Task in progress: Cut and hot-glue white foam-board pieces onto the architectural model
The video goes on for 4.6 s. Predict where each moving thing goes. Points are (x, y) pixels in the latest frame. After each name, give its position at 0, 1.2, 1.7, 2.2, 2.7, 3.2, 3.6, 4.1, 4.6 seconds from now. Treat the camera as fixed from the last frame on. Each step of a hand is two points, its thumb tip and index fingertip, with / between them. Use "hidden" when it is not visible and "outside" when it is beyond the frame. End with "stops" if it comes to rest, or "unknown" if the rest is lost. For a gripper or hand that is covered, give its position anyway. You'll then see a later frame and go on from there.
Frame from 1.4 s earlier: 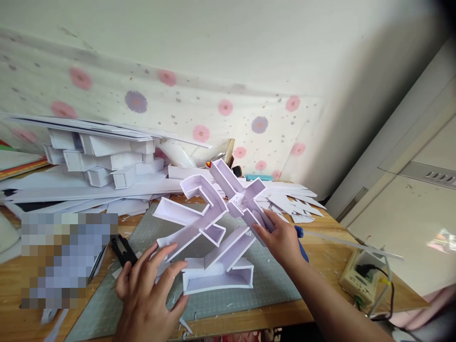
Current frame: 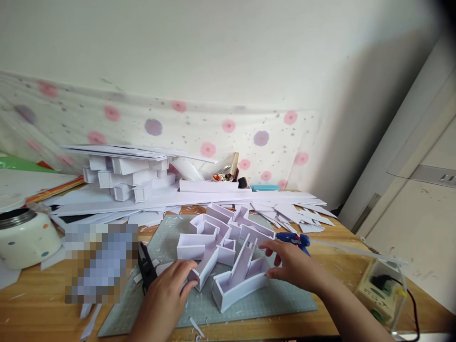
small white foam-board offcut: (164, 269) (164, 269) (165, 298) (171, 300) hidden hidden hidden hidden (193, 290)
left hand: (189, 277)/(197, 271) (171, 311)/(178, 305) (162, 311)/(164, 296) (151, 301)/(156, 300) (206, 275)/(205, 287) (212, 274)/(204, 294) (212, 286)/(211, 294) (210, 288)/(211, 299) (173, 292)/(172, 298)
right hand: (270, 276)/(258, 249) (267, 254)/(263, 252) (255, 267)/(251, 263) (247, 282)/(239, 280) (245, 276)/(237, 275) (228, 277)/(218, 270) (226, 278)/(216, 268) (224, 281)/(216, 271) (224, 300)/(217, 271)

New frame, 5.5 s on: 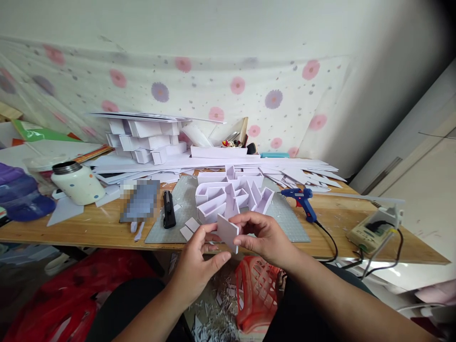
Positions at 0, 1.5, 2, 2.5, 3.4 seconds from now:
small white foam-board offcut: (227, 232) (243, 203) (247, 204) (260, 196) (281, 182)
right hand: (234, 242)/(230, 224) (250, 197)/(248, 194) (253, 195)/(252, 198) (275, 162)/(279, 154) (256, 185)/(253, 190)

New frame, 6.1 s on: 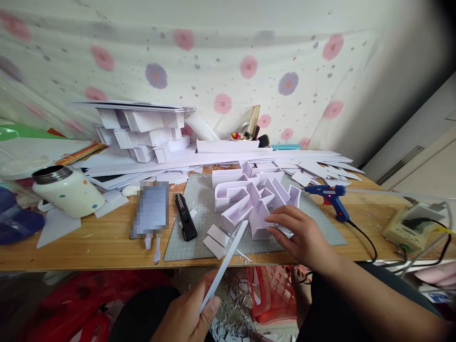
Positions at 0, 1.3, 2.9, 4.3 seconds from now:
long white foam-board strip: hidden (258, 300) outside outside
black utility knife: (185, 217) (185, 217) (185, 223) (293, 229)
right hand: (271, 227)/(265, 223) (248, 265)/(237, 250) (173, 237)/(168, 227) (300, 246)/(296, 241)

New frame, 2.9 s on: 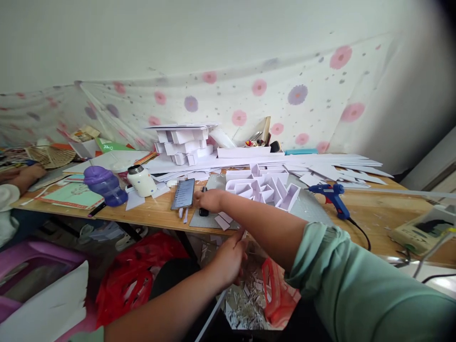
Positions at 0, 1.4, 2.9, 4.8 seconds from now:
long white foam-board strip: (222, 296) (226, 284) (211, 276) (156, 121)
black utility knife: (204, 203) (273, 208) (268, 191) (297, 186)
left hand: (246, 239)/(246, 230) (243, 236)/(242, 227) (224, 243)/(242, 257) (206, 158)/(221, 164)
right hand: (196, 209)/(193, 204) (273, 216)/(270, 212) (268, 243)/(256, 210) (277, 218)/(280, 186)

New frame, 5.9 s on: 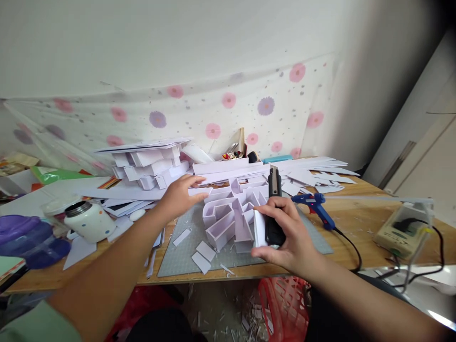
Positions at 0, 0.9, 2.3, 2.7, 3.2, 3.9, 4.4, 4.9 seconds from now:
long white foam-board strip: (139, 194) (141, 208) stops
black utility knife: (274, 206) (265, 233) (260, 276) (258, 291) (252, 299) (259, 276) (261, 290) (258, 295)
white foam-board square: (259, 229) (225, 264) (236, 295) (231, 290) (226, 283) (219, 275) (225, 288) (222, 295)
left hand: (208, 196)/(205, 181) (194, 238)/(234, 232) (264, 339)/(246, 258) (257, 321)/(242, 260) (241, 301)/(236, 260) (237, 288)/(232, 258) (240, 301)/(235, 266) (239, 308)/(232, 270)
right hand: (254, 254)/(256, 210) (271, 268)/(255, 240) (259, 274)/(278, 289) (257, 286)/(276, 300) (250, 294)/(269, 308) (264, 281)/(253, 280) (264, 313)/(245, 278) (261, 315)/(243, 278)

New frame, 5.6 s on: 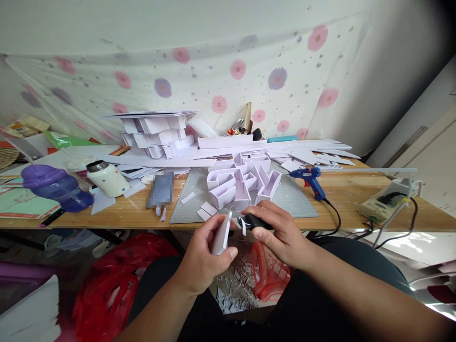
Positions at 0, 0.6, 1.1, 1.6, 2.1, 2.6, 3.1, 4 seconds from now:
black utility knife: (253, 222) (255, 225) (252, 228) (252, 224) (259, 213) (277, 186) (285, 177) (260, 201)
white foam-board square: (222, 235) (225, 240) (223, 243) (224, 241) (217, 239) (214, 237) (223, 234) (238, 237)
left hand: (236, 246)/(234, 226) (236, 249)/(234, 223) (233, 250)/(233, 225) (233, 249)/(233, 225) (235, 257)/(233, 230) (204, 231)/(233, 223) (218, 228)/(238, 222) (248, 255)/(253, 216)
right hand: (254, 232)/(242, 216) (252, 237)/(242, 219) (251, 241)/(240, 223) (251, 236)/(241, 218) (254, 217)/(248, 206) (279, 189)/(269, 177) (280, 176)/(282, 173) (256, 207)/(259, 193)

